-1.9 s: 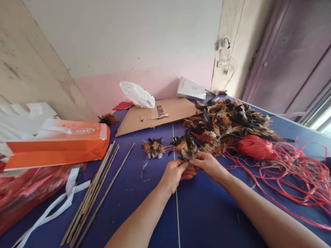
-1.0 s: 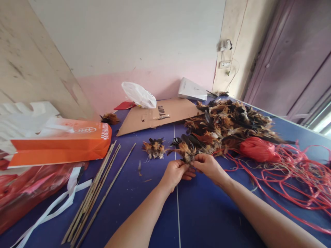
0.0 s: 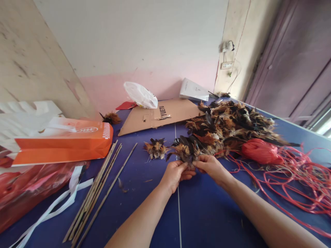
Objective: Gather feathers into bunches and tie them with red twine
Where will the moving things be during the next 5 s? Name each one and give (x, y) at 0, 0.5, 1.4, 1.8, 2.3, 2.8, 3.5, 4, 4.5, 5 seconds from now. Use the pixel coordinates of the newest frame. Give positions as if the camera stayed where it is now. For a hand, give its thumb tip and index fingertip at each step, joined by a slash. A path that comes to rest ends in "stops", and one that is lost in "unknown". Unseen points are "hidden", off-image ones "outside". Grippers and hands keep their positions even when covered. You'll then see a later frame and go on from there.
brown and black feather bunch: (186, 153) (187, 154) (192, 154) (180, 151) (186, 152) (195, 153) (181, 147) (181, 147) (186, 149) (175, 144)
short thin piece of twine: hidden hidden hidden hidden hidden hidden hidden (241, 164) (237, 155) (188, 156)
left hand: (189, 163)/(190, 166) (193, 166)/(195, 168) (195, 166)/(196, 172) (189, 161)/(192, 162) (194, 165)/(196, 168) (197, 168)/(197, 175) (186, 159)/(189, 161) (186, 159)/(188, 161) (192, 162)/(195, 165) (183, 156)/(186, 156)
right hand: (193, 162)/(197, 166) (193, 163)/(196, 167) (193, 163)/(193, 166) (191, 170)/(190, 157) (194, 170)/(196, 166) (194, 163)/(191, 163) (259, 179)/(254, 183) (246, 168)/(242, 170) (244, 157)/(245, 162) (192, 159)/(195, 162)

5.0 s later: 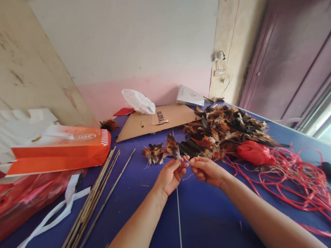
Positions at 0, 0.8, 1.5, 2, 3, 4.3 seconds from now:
brown and black feather bunch: (173, 148) (182, 153) (180, 154) (178, 150) (188, 159) (203, 163)
short thin piece of twine: (186, 160) (191, 166) (197, 162) (200, 159) (198, 170) (203, 179)
left hand: (181, 160)/(184, 159) (189, 167)/(193, 169) (187, 167)/(189, 169) (183, 162)/(185, 164) (191, 172)/(194, 175) (202, 175)/(201, 187)
right hand: (190, 162)/(193, 165) (193, 165)/(194, 168) (208, 151)/(209, 151) (213, 145)/(217, 149) (203, 152)/(204, 156) (200, 162)/(204, 165)

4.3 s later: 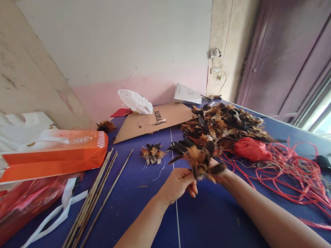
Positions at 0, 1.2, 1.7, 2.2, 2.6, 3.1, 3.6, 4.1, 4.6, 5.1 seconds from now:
brown and black feather bunch: (200, 163) (188, 156) (190, 156) (206, 190) (195, 156) (175, 151) (187, 156) (180, 154) (183, 157) (185, 161)
short thin piece of twine: (200, 178) (184, 169) (186, 169) (188, 169) (191, 169) (179, 162) (190, 167) (186, 166) (184, 167) hidden
left hand: (198, 174)/(197, 186) (184, 167)/(184, 175) (182, 169)/(185, 177) unknown
right hand: (197, 161)/(201, 164) (185, 165)/(188, 170) (188, 172)/(188, 178) (196, 180)/(199, 184) (192, 164)/(194, 169) (186, 168)/(187, 175) (189, 168)/(184, 165) (188, 166)/(188, 171) (189, 169)/(187, 173) (189, 169)/(187, 173)

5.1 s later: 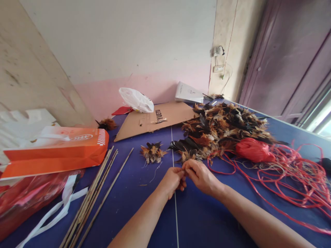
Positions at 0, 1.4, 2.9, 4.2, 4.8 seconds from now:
brown and black feather bunch: (185, 161) (183, 170) stops
left hand: (189, 170)/(186, 177) (182, 187)/(182, 190) (191, 177)/(188, 176) (184, 174)/(189, 176) (181, 173)/(184, 174)
right hand: (189, 169)/(187, 173) (191, 174)/(186, 176) (188, 173)/(190, 179) (190, 175)/(185, 174) (190, 174)/(187, 173)

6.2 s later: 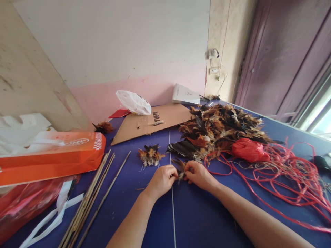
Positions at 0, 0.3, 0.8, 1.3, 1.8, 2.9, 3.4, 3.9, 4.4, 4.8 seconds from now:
brown and black feather bunch: (180, 170) (180, 170) (179, 171) (180, 170) (180, 162) (173, 156) (140, 156) (145, 155) stops
short thin piece of twine: (181, 176) (180, 177) (180, 178) (181, 177) (181, 170) (180, 164) hidden hidden hidden hidden
thin pale strand of twine: (154, 172) (154, 172) (154, 172) (154, 172) (154, 172) (154, 172) (154, 172) (156, 168) (189, 181) (189, 183)
left hand: (174, 177)/(179, 180) (173, 177)/(177, 179) (174, 179)/(177, 181) (177, 180)/(177, 182) (182, 172)/(180, 172) (178, 166)/(178, 165) (146, 160)/(145, 163) (158, 173)/(158, 174) (190, 183)/(190, 185) (190, 182)/(189, 183)
right hand: (187, 174)/(185, 173) (187, 176)/(185, 174) (184, 173)/(186, 175) (186, 171)/(188, 175) (185, 170)/(185, 173) (183, 167)/(182, 166) (191, 159)/(190, 156) (211, 143)/(210, 143) (204, 152)/(202, 151) (196, 184)/(185, 176)

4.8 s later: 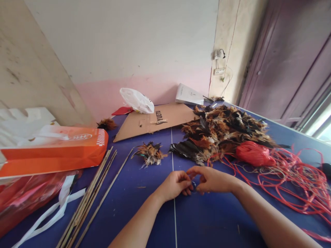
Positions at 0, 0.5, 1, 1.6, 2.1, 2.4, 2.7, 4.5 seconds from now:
thin pale strand of twine: (193, 184) (194, 178) (200, 180) (196, 189) (207, 187) stops
left hand: (193, 183)/(191, 184) (195, 186)/(194, 181) (196, 193)/(197, 197) (178, 200)/(179, 181) (190, 163)/(195, 165) (186, 167)/(192, 167) (185, 168)/(189, 166) (186, 170)/(188, 167)
right hand: (200, 185)/(188, 177) (194, 173)/(194, 175) (200, 163)/(203, 165) (209, 184)/(210, 186) (208, 172)/(209, 177) (203, 157)/(201, 158) (202, 159)/(201, 160) (191, 168)/(189, 171)

